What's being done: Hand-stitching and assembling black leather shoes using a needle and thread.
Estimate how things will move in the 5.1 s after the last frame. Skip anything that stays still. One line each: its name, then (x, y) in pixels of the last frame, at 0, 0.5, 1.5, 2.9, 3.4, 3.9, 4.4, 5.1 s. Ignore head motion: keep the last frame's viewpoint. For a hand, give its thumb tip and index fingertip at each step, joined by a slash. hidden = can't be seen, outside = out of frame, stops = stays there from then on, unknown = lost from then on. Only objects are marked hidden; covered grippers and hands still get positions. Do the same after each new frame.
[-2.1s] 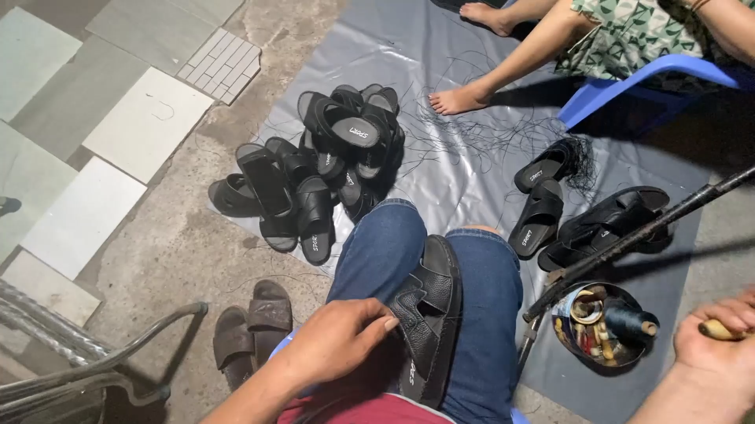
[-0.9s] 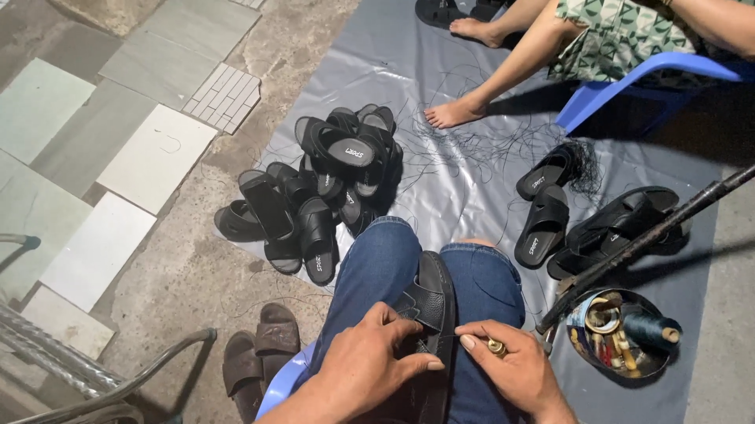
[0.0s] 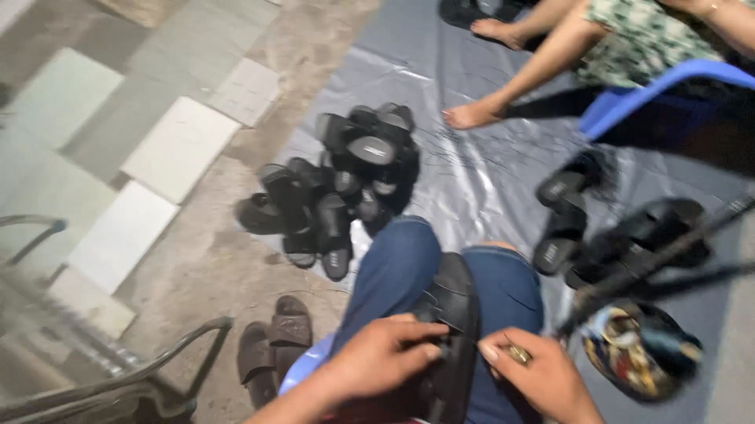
black leather sandal: (448, 336) (458, 308) (445, 334) (445, 325) (442, 324) (441, 332) (440, 340) (442, 342)
brass-handled stitching awl: (518, 355) (507, 349) (483, 336) (480, 333) (474, 331) (471, 335) (480, 337) (478, 338)
left hand: (438, 352)/(451, 331) (245, 258)/(270, 255) (453, 341)/(448, 333) (455, 340)/(459, 337) (453, 338)/(456, 334) (451, 342)/(452, 335) (432, 350)/(439, 350) (446, 338)/(442, 319)
right hand: (487, 352)/(482, 356) (491, 348)/(479, 322) (497, 354)/(470, 328) (492, 352)/(471, 327) (485, 338)/(466, 324) (475, 338)/(464, 326) (482, 350)/(467, 331) (475, 346)/(464, 329)

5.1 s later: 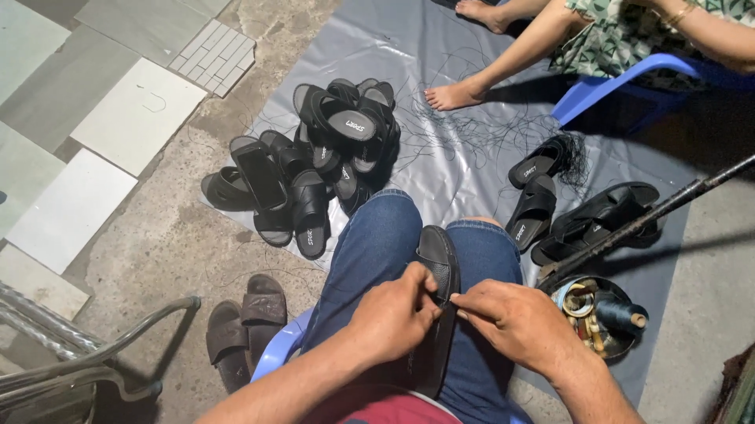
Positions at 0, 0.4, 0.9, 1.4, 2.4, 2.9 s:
brass-handled stitching awl: (465, 306) (481, 310) (501, 314) (471, 307) (485, 302) (490, 315)
black stitching thread: hidden hidden hidden (431, 300) (443, 301) (449, 302)
left hand: (434, 306)/(430, 289) (441, 297)/(436, 288) (435, 318)/(430, 298) (425, 307)/(415, 303) (411, 320)/(427, 313) (438, 306)/(434, 309)
right hand: (462, 314)/(451, 298) (522, 329)/(491, 294) (475, 311)/(472, 316) (450, 300)/(449, 298) (466, 302)/(465, 295) (465, 307)/(460, 303)

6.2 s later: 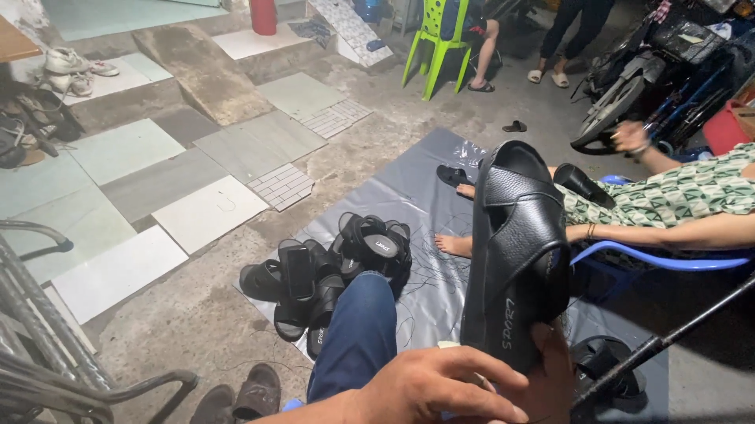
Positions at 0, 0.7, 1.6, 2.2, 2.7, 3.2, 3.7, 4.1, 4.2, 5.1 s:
black leather sandal: (517, 265) (427, 383) (437, 369) (439, 374) (447, 369) (440, 357) (446, 357) (446, 362) (446, 362) (447, 356)
brass-handled stitching awl: hidden outside outside outside (484, 333) (475, 332) (477, 374) (474, 366) stops
left hand: outside/(514, 418) (291, 398)/(293, 381) (452, 384)/(439, 363) (442, 395)/(437, 388) (444, 391)/(439, 385) (432, 355)/(437, 347) (445, 352)/(446, 338) (444, 359)/(443, 346) (444, 359)/(446, 345) (455, 347)/(453, 346)
right hand: (534, 332)/(525, 309) outside/(453, 397) (486, 418)/(484, 418) (587, 408)/(591, 400) (466, 328)/(463, 320) (456, 326)/(451, 316) (488, 386)/(467, 368) (483, 379)/(464, 360) (484, 380)/(465, 362) (478, 378)/(467, 365)

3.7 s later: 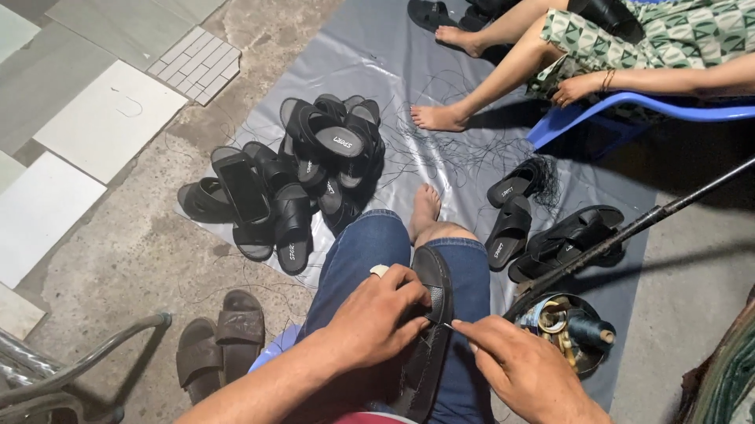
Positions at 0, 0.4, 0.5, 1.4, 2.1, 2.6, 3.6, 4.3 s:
brass-handled stitching awl: (466, 333) (462, 326) (463, 324) (461, 319) (454, 313) (457, 320) (457, 316) (454, 313)
left hand: (425, 325)/(425, 304) (424, 324)/(422, 307) (423, 324)/(425, 306) (437, 315)/(435, 310) (438, 314)/(438, 306) (413, 361)/(404, 342) (438, 335)/(442, 332) (425, 324)/(412, 310)
right hand: (479, 350)/(454, 325) (473, 342)/(450, 318) (474, 341)/(451, 318) (466, 335)/(452, 314) (449, 319)/(461, 321) (455, 329)/(448, 320) (457, 321)/(447, 316) (454, 319)/(446, 315)

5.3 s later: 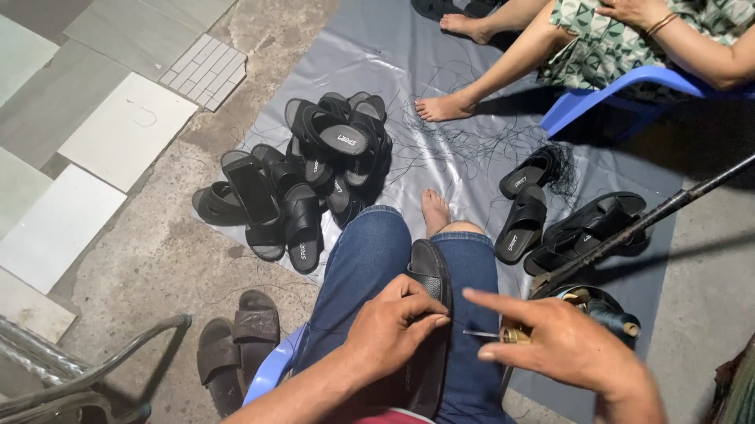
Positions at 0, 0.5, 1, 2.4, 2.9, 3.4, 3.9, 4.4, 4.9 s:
black leather sandal: (427, 324) (427, 316) (425, 303) (421, 318) (422, 315) stops
brass-handled stitching awl: (507, 336) (468, 317) hidden (477, 326) (473, 315) (460, 306) stops
black stitching thread: (455, 330) (440, 318) (484, 310) (432, 313) hidden hidden hidden hidden hidden
left hand: (443, 321)/(447, 314) (432, 338)/(435, 328) (423, 329)/(427, 322) (402, 321)/(405, 312) (409, 325)/(402, 264) (431, 318)/(437, 255) (432, 321)/(433, 261) (431, 322)/(435, 262) (444, 320)/(439, 262)
right hand: (480, 345)/(459, 297) (452, 323)/(453, 317) (661, 306)/(662, 294) (450, 320)/(447, 314) (486, 330)/(461, 305) (476, 318)/(445, 300) (478, 319)/(445, 299) (479, 319)/(446, 299) (474, 323)/(455, 302)

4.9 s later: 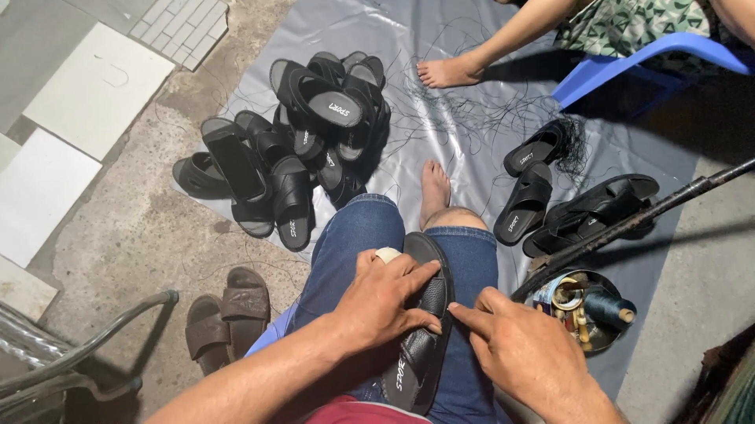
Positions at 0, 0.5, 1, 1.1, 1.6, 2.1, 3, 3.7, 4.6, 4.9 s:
black leather sandal: (420, 320) (415, 322) (414, 317) (413, 319) (411, 323) (413, 328) (428, 337) stops
left hand: (439, 329)/(436, 264) (438, 330)/(435, 263) (436, 330)/(435, 262) (435, 330)/(434, 262) (419, 329)/(420, 269) (369, 359)/(373, 351) (423, 363)/(431, 361) (414, 329)/(406, 305) (414, 342)/(417, 343) (418, 337)/(408, 315)
right hand: (471, 334)/(452, 308) (465, 330)/(449, 306) (462, 324)/(446, 304) (458, 324)/(444, 304) (445, 320)/(444, 309) (457, 328)/(448, 314) stops

